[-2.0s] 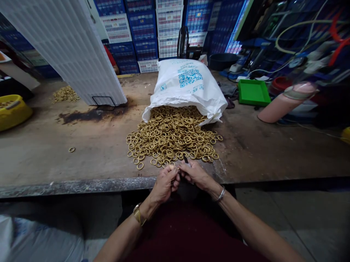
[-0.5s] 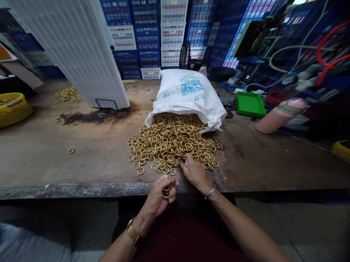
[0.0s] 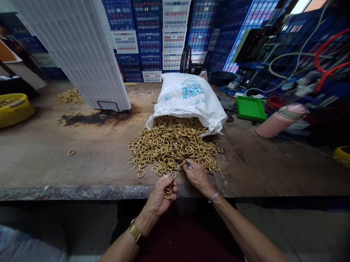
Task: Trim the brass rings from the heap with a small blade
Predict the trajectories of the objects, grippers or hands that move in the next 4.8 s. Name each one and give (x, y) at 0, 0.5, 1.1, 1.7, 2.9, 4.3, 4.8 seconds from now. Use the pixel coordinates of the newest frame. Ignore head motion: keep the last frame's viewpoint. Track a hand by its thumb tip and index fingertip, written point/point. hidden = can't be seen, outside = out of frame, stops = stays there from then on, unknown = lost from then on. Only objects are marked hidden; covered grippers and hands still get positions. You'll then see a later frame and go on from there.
small trimming blade: (189, 165) (186, 172) (184, 176) (181, 182) (184, 167) (187, 171) (186, 173)
bunch of brass rings: (168, 191) (166, 181) (168, 182) (169, 182) (166, 193) (172, 191) (175, 197)
brass ring: (182, 165) (174, 176) (174, 177) (175, 175) hidden hidden hidden
right hand: (185, 165)/(183, 165) (177, 174)/(177, 178) (176, 177)/(176, 182) (179, 183)/(176, 186) (183, 168)/(184, 166) (178, 174)/(179, 177) (177, 174)/(181, 181)

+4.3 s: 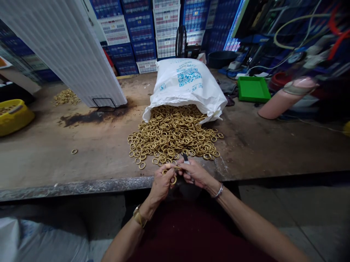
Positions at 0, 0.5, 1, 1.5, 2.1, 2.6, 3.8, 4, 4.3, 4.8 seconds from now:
small trimming blade: (186, 159) (185, 161) (183, 170) (180, 173) (174, 155) (183, 152) (187, 161) (187, 160) (181, 173) (180, 163)
bunch of brass rings: (172, 179) (175, 184) (174, 184) (174, 185) (176, 196) hidden hidden hidden hidden hidden
brass ring: hidden hidden hidden hidden hidden (175, 153) (176, 167) (177, 169) (174, 166) (178, 176)
left hand: (174, 167)/(176, 167) (177, 168)/(177, 173) (174, 168)/(175, 173) (174, 169)/(173, 176) (180, 193)/(178, 201) (177, 192)/(178, 200) (179, 170)/(179, 174) (176, 171)/(177, 174) (175, 169)/(176, 172) (176, 176)/(176, 181)
right hand: (177, 163)/(179, 165) (176, 163)/(181, 169) (182, 171)/(179, 173) (182, 174)/(178, 173) (172, 156)/(170, 152) (176, 153)/(176, 154) (177, 164)/(180, 168) (179, 163)/(180, 167) (181, 173)/(178, 176) (183, 167)/(179, 166)

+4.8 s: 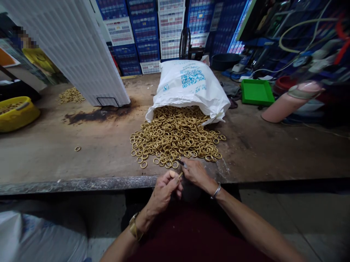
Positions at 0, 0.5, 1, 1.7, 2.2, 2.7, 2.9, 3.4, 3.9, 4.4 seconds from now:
small trimming blade: (182, 164) (178, 161) (186, 162) (186, 162) (183, 172) (180, 173) (180, 165) (173, 161) (176, 163) (177, 168)
bunch of brass rings: hidden hidden hidden hidden hidden hidden hidden (163, 190) (160, 183) (166, 179)
brass ring: (180, 176) (169, 176) hidden hidden hidden hidden hidden hidden hidden hidden
brass ring: hidden hidden (177, 169) (177, 168) (175, 169) (173, 169) (177, 176) hidden hidden hidden
left hand: (178, 176)/(178, 181) (167, 173)/(171, 173) (177, 174)/(177, 169) (178, 171)/(178, 178) (173, 170)/(173, 175) (173, 171)/(173, 176) (176, 178)/(176, 184) (166, 177)/(169, 175) (164, 168)/(164, 172) (169, 169)/(169, 169)
right hand: (184, 168)/(181, 167) (180, 164)/(179, 162) (181, 165)/(182, 166) (178, 166)/(181, 168) (181, 172)/(179, 175) (181, 176)/(179, 178) (183, 169)/(180, 169) (174, 164)/(175, 163) (174, 165)/(175, 164) (175, 169)/(173, 168)

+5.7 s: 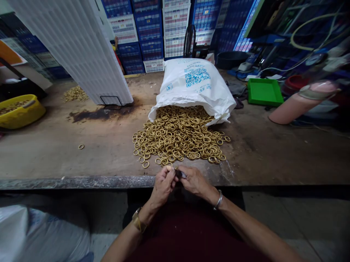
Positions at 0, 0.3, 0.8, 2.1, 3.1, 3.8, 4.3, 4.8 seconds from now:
small trimming blade: (181, 175) (181, 174) (175, 160) (183, 164) (179, 173) (174, 165) (179, 165) (184, 165)
bunch of brass rings: hidden hidden (165, 188) (167, 174) (167, 174) (159, 186) (160, 184) (165, 175)
left hand: (174, 169)/(175, 176) (174, 171)/(174, 178) (168, 172)/(169, 178) (176, 169)/(175, 172) (172, 168)/(172, 172) (161, 172)/(161, 177) (163, 170)/(163, 174) (175, 170)/(174, 177)
right hand: (181, 175)/(179, 178) (181, 177)/(178, 180) (174, 162)/(173, 159) (175, 166)/(179, 169) (180, 175)/(177, 177) (173, 168)/(176, 167) (177, 166)/(177, 166) (177, 165)/(178, 169)

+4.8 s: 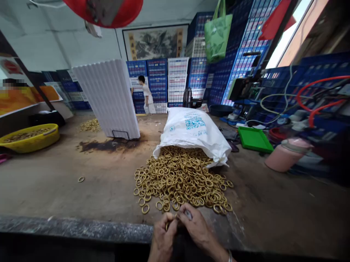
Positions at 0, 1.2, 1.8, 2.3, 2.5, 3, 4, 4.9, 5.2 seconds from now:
small trimming blade: (188, 214) (185, 210) (182, 214) (177, 226) (182, 212) (169, 207) (185, 213) (189, 211) (189, 214)
bunch of brass rings: (167, 226) hidden (162, 227) (164, 229) (165, 236) (153, 242) (166, 232) (172, 227) (170, 222)
brass ring: (177, 217) (176, 216) (171, 219) (170, 220) (172, 230) hidden hidden hidden hidden
left hand: (178, 220)/(177, 230) (177, 217)/(176, 228) (167, 220)/(168, 226) (168, 223)/(168, 232) (169, 229)/(172, 236) (157, 222)/(156, 228) (172, 213)/(172, 214) (180, 219)/(177, 224) (181, 219)/(176, 226)
right hand: (180, 214)/(181, 219) (177, 211)/(179, 215) (175, 215)/(173, 217) (179, 229)/(174, 232) (185, 219)/(180, 217) (167, 209)/(170, 205) (179, 213)/(177, 213) (180, 213)/(183, 219) (181, 217)/(181, 220)

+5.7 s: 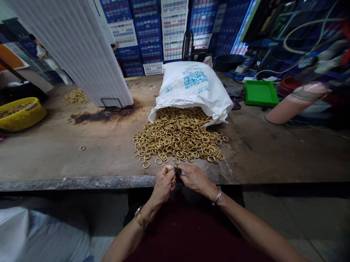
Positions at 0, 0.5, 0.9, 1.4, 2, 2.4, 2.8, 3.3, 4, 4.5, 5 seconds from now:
small trimming blade: (180, 172) (178, 172) (185, 163) (184, 164) (183, 167) (183, 167) (184, 168) (179, 177) (179, 165) (178, 158) (188, 162)
bunch of brass rings: (167, 172) (167, 173) (165, 174) (166, 183) (167, 177) (170, 180) (168, 180) (167, 178) (172, 193) hidden hidden
brass ring: hidden hidden hidden (173, 170) (174, 173) (176, 175) (176, 175) (173, 173) (181, 194) hidden hidden
left hand: (175, 168)/(173, 172) (175, 169)/(172, 175) (174, 173)/(174, 175) (169, 169)/(170, 173) (173, 172)/(174, 176) (176, 173)/(176, 178) (173, 173)/(174, 176) (172, 171)/(172, 178) (178, 190)/(177, 196) (177, 190)/(173, 201) unknown
right hand: (182, 174)/(179, 176) (182, 174)/(178, 175) (183, 164)/(180, 166) (176, 168)/(177, 171) (175, 169)/(177, 174) (176, 169)/(178, 173) (179, 169)/(179, 172) (181, 178)/(177, 180) (182, 169)/(181, 168) (179, 161)/(180, 159) (183, 163)/(183, 164)

